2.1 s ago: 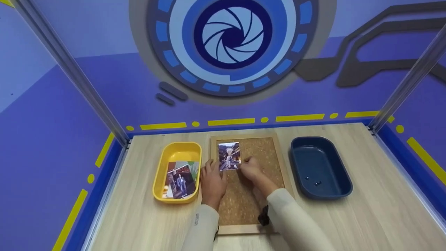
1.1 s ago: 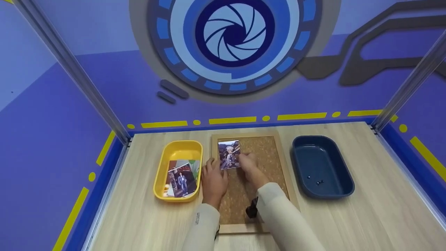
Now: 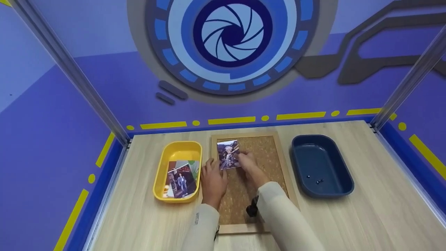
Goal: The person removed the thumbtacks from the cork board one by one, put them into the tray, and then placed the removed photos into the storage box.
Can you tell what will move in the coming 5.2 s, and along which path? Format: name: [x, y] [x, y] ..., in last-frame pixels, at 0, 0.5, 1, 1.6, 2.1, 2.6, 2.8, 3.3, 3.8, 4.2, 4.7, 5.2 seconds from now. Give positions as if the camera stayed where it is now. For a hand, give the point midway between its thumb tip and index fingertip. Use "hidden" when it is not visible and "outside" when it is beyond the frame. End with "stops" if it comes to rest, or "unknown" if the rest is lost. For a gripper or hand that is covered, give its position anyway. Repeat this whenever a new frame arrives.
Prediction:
left hand: [226, 166] [226, 167] [226, 167] [225, 167] [222, 164] [222, 163] [221, 163] [222, 164] [225, 166] [226, 174] [182, 186] [153, 192]

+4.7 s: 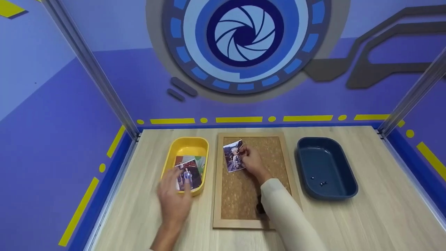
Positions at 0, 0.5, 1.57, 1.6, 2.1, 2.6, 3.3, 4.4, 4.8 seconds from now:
left hand: [188, 178] [160, 184] [168, 180] [169, 180] stops

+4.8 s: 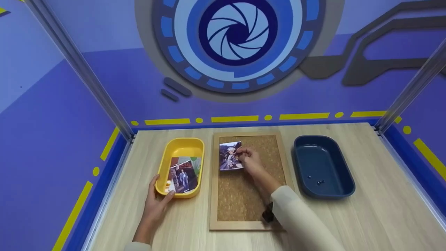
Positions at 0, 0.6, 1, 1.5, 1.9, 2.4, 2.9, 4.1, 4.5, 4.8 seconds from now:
photo of a light-haired figure: [231, 156] [227, 162] [223, 166] [218, 168] [212, 168] [205, 169] [199, 171] [189, 173] [185, 176] [183, 177]
right hand: [241, 158] [237, 163] [231, 167] [227, 169] [221, 168] [213, 169] [208, 171] [196, 171] [191, 175] [191, 175]

